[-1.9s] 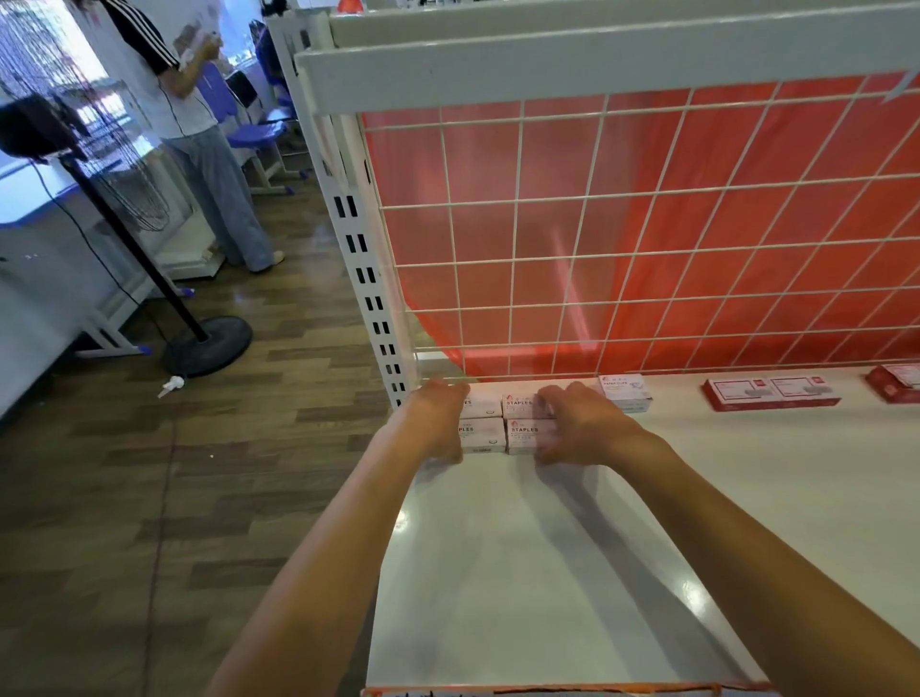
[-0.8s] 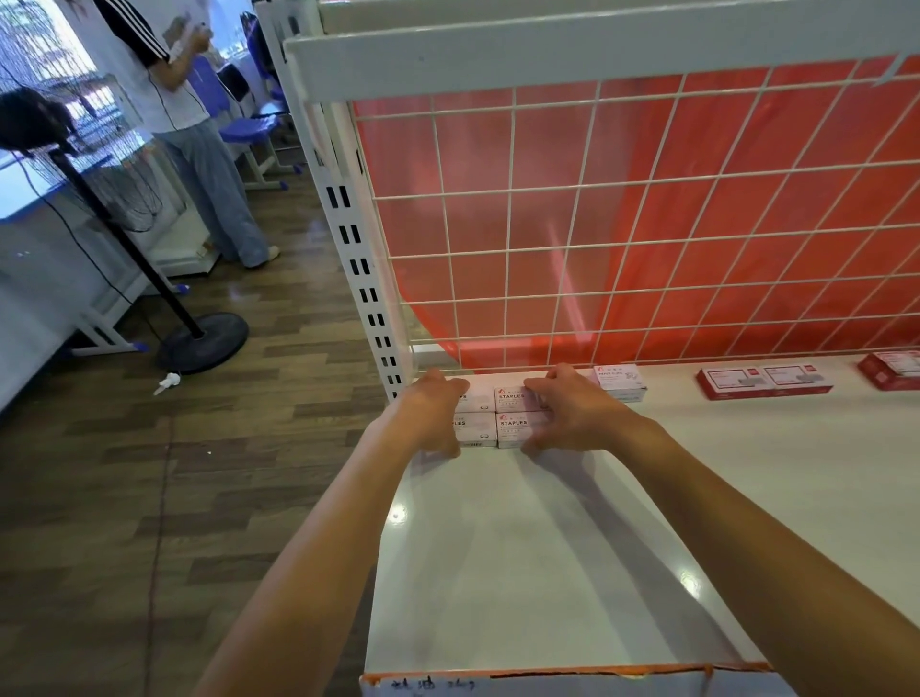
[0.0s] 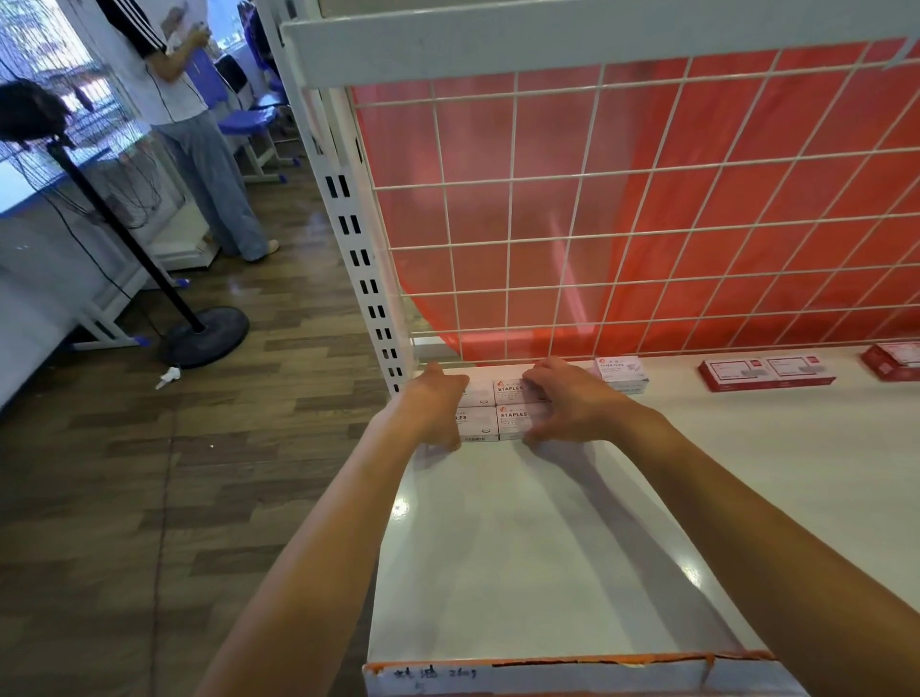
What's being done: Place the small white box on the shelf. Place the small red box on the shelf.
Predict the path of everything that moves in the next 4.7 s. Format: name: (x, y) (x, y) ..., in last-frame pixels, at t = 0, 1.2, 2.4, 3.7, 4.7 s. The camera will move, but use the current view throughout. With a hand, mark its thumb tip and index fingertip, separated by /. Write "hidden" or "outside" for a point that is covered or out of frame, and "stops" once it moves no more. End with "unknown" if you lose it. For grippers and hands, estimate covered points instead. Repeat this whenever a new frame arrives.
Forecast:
left hand: (456, 439)/(461, 387) (533, 424)/(526, 364) outside outside outside
right hand: (515, 441)/(522, 394) (545, 420)/(545, 366) outside outside outside

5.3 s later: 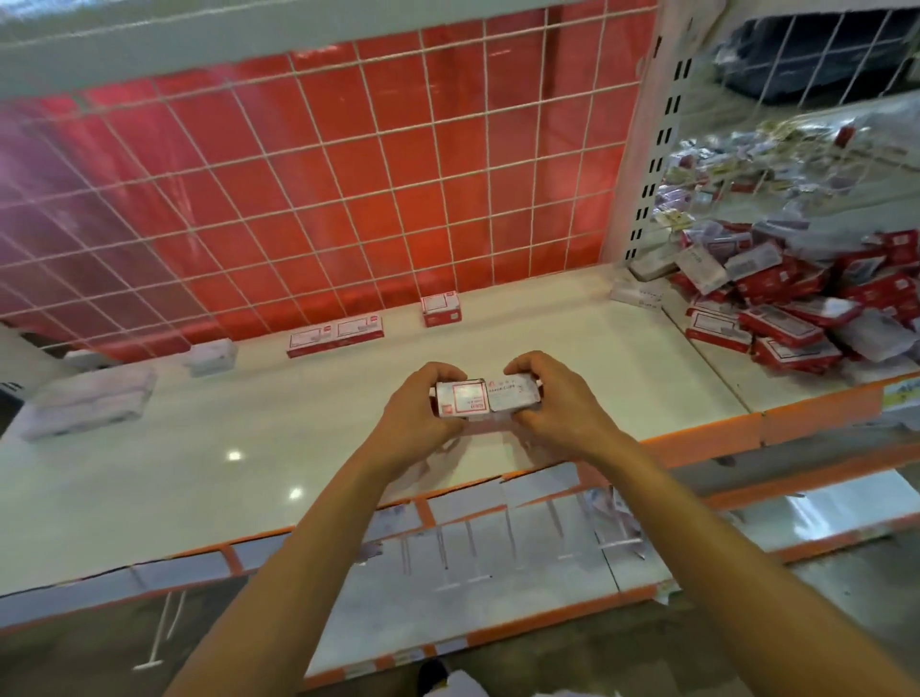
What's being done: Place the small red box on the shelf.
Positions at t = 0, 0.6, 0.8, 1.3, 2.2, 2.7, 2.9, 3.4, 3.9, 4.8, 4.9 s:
small red and white box: (461, 398) (328, 399) (300, 406) (248, 411) (182, 427) (193, 420) (196, 421) (190, 424) (194, 404) (255, 384) (264, 385)
small white box: (512, 392) (385, 391) (357, 397) (316, 388) (246, 347) (252, 349) (242, 348) (238, 361) stops
small white box: (210, 356) (210, 356) (210, 356) (210, 356) (210, 356) (210, 356) (209, 357) (198, 372) stops
left hand: (467, 422)/(464, 380) (328, 420)/(325, 385) (312, 421)/(300, 389) (263, 427)/(246, 398) (183, 444)/(180, 411) (194, 439)/(191, 405) (196, 443)/(192, 406) (187, 446)/(189, 409) (196, 424)/(191, 390) (254, 402)/(265, 377) (259, 405)/(268, 378)
right hand: (517, 410)/(507, 372) (376, 411)/(371, 372) (343, 418)/(341, 381) (304, 407)/(295, 374) (239, 363)/(238, 340) (237, 364)/(236, 345) (215, 369)/(222, 354) (203, 382)/(215, 355) (229, 361)/(225, 342) (257, 397)/(263, 357) (270, 401)/(273, 358)

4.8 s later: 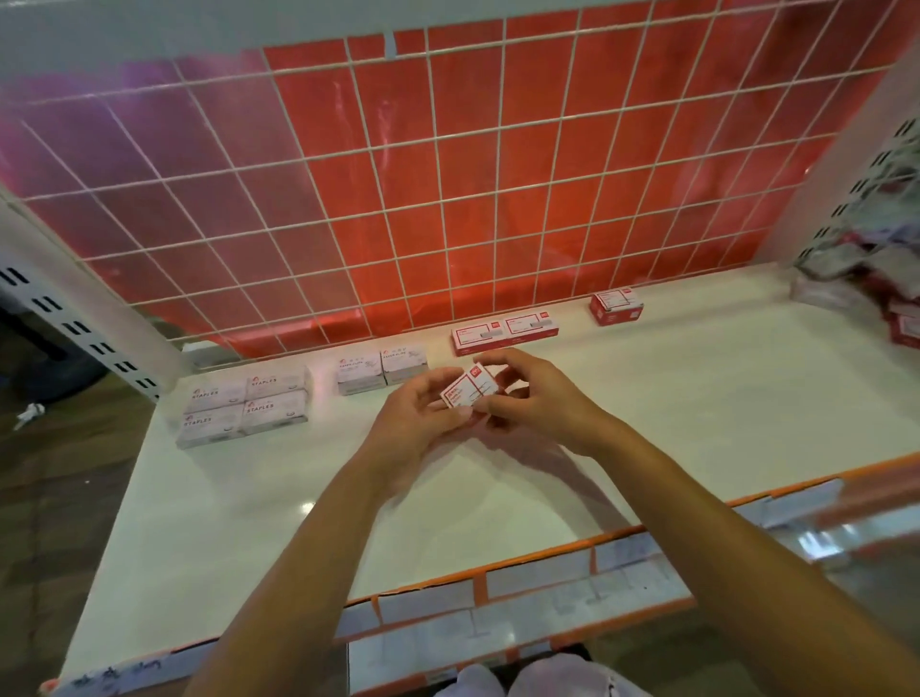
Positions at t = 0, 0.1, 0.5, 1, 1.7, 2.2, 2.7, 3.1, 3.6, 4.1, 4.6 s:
small red and white box: (470, 388) (480, 389) (557, 384) (676, 334) (662, 300) (666, 310) stops
small red and white box: (615, 305) (615, 305) (615, 305) (615, 305) (630, 303) (637, 312) (628, 319) stops
white staples box: (822, 292) (822, 292) (822, 292) (822, 292) (822, 292) (822, 292) (822, 292) (822, 292) (822, 292) (829, 307) (787, 314)
flat red and white box: hidden hidden outside outside outside outside outside outside outside (869, 333) (833, 337)
left hand: (471, 409)/(469, 379) (477, 411)/(473, 381) (545, 389)/(551, 365) (632, 318)/(616, 292) (656, 314)/(649, 295) (666, 318)/(648, 303) (717, 304)/(703, 270) (811, 315)/(813, 278) (818, 332)/(831, 284) (827, 314)/(811, 294) (792, 322)/(775, 288)
right hand: (475, 403)/(471, 357) (488, 407)/(480, 359) (553, 403)/(542, 357) (674, 348)/(667, 314) (665, 313)/(649, 296) (668, 319)/(657, 292) (722, 308)/(717, 277) (844, 315)/(834, 299) (857, 344)/(857, 303) (882, 353)/(865, 331) (842, 352)/(831, 316)

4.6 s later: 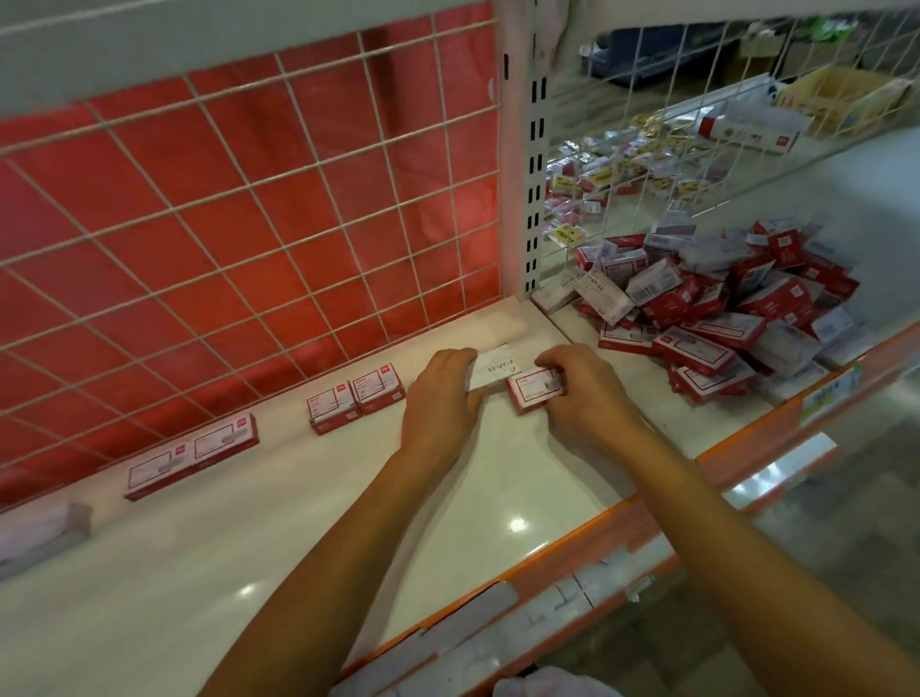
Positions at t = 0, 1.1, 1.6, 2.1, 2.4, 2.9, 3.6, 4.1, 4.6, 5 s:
white staples box: (492, 368) (305, 489) (173, 554) (85, 596) (51, 617) (20, 646) (57, 617) (66, 606) (55, 616) (41, 623)
flat red and white box: (535, 387) (364, 460) (235, 521) (138, 559) (118, 566) (135, 573) (149, 526) (149, 509) stops
left hand: (490, 380)/(473, 343) (302, 510)/(284, 464) (167, 574)/(150, 524) (75, 621)/(65, 568) (40, 642)/(38, 585) (5, 676)/(8, 611) (46, 642)/(42, 585) (55, 630)/(46, 576) (42, 638)/(38, 583) (29, 644)/(26, 588)
right hand: (550, 399)/(538, 360) (397, 465)/(373, 414) (263, 520)/(256, 477) (167, 558)/(169, 512) (145, 549)/(153, 510) (165, 530)/(153, 517) (157, 527)/(175, 502) (154, 508)/(175, 479) stops

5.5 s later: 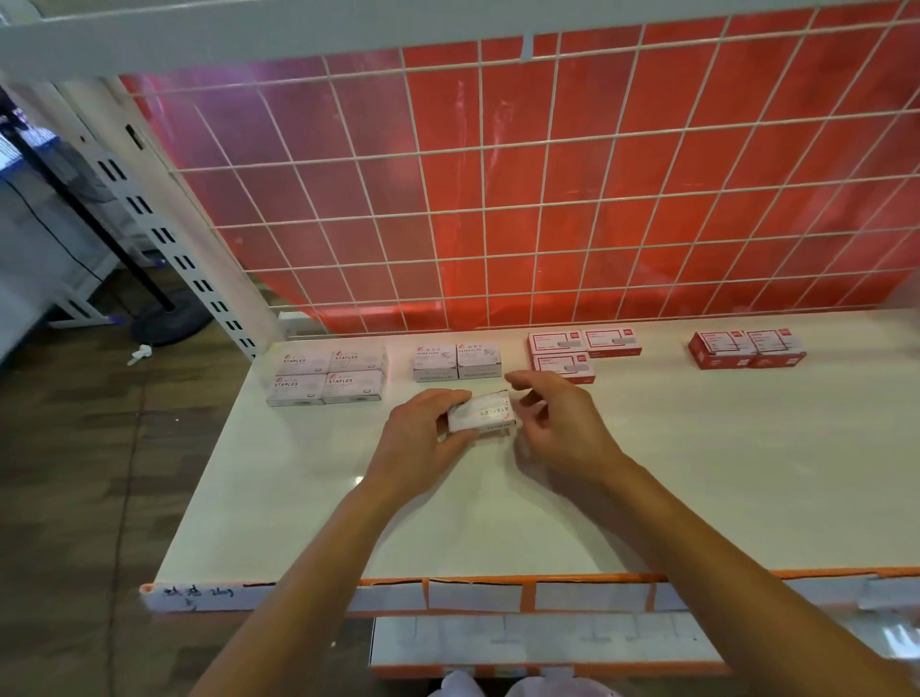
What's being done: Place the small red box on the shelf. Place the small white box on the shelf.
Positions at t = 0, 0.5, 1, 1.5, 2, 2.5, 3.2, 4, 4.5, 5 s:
white staples box: (482, 414) (469, 409) (450, 418) (443, 418) (358, 431) (286, 424) (282, 417) (289, 415) stops
left hand: (473, 427)/(468, 387) (444, 410)/(452, 395) (437, 410)/(444, 400) (421, 423)/(417, 397) (346, 447)/(337, 403) (275, 441)/(267, 399) (269, 430)/(271, 404) (279, 420)/(267, 382) (437, 411)/(433, 372) (767, 468)/(763, 418)
right hand: (520, 412)/(508, 372) (494, 399)/(496, 377) (455, 426)/(449, 400) (460, 429)/(449, 395) (408, 436)/(393, 398) (364, 423)/(366, 396) (330, 441)/(339, 424) (346, 439)/(353, 414) (466, 430)/(479, 398) (797, 502)/(805, 468)

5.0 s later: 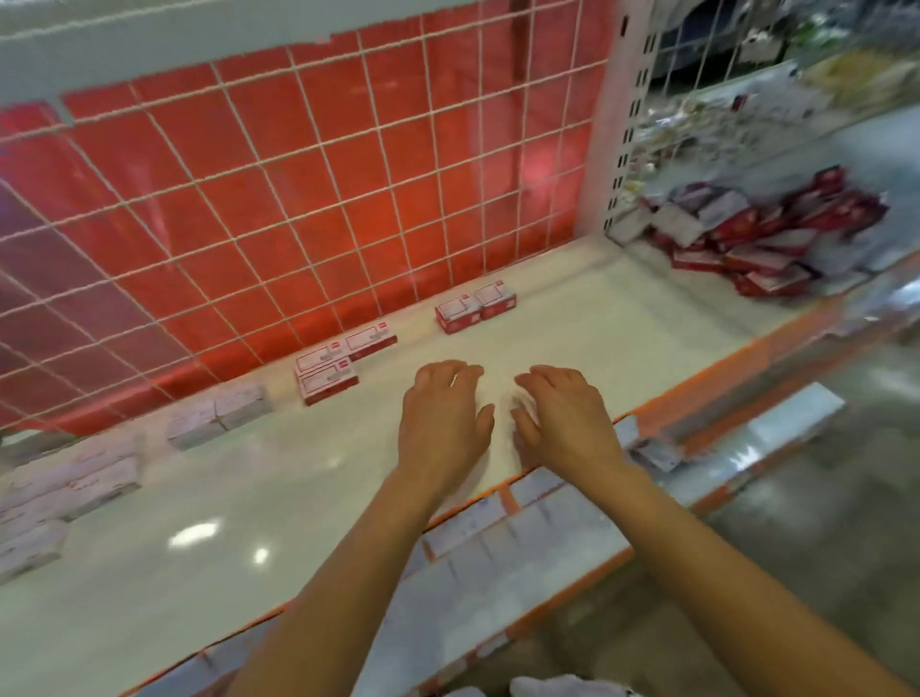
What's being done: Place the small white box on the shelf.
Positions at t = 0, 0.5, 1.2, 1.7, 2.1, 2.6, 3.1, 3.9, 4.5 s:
small white box: (677, 223) (677, 223) (683, 230) (700, 255) (699, 274) (652, 331) (553, 382) (358, 443) (343, 449)
flat red and white box: (758, 259) (758, 259) (755, 256) (744, 270) (747, 274) (691, 317) (596, 346) (412, 426) (407, 417)
left hand: (488, 398)/(478, 360) (671, 347)/(664, 309) (679, 246)/(679, 198) (722, 257)/(703, 229) (716, 280)/(695, 252) (674, 337)/(660, 303) (576, 379)/(547, 355) (380, 442)/(361, 415) (364, 447)/(346, 420)
right hand: (519, 415)/(522, 386) (694, 346)/(698, 319) (760, 269)/(776, 258) (748, 290)/(765, 273) (737, 287)/(763, 274) (684, 328)/(695, 318) (604, 367)/(602, 345) (398, 430)/(412, 424) (405, 436)/(400, 376)

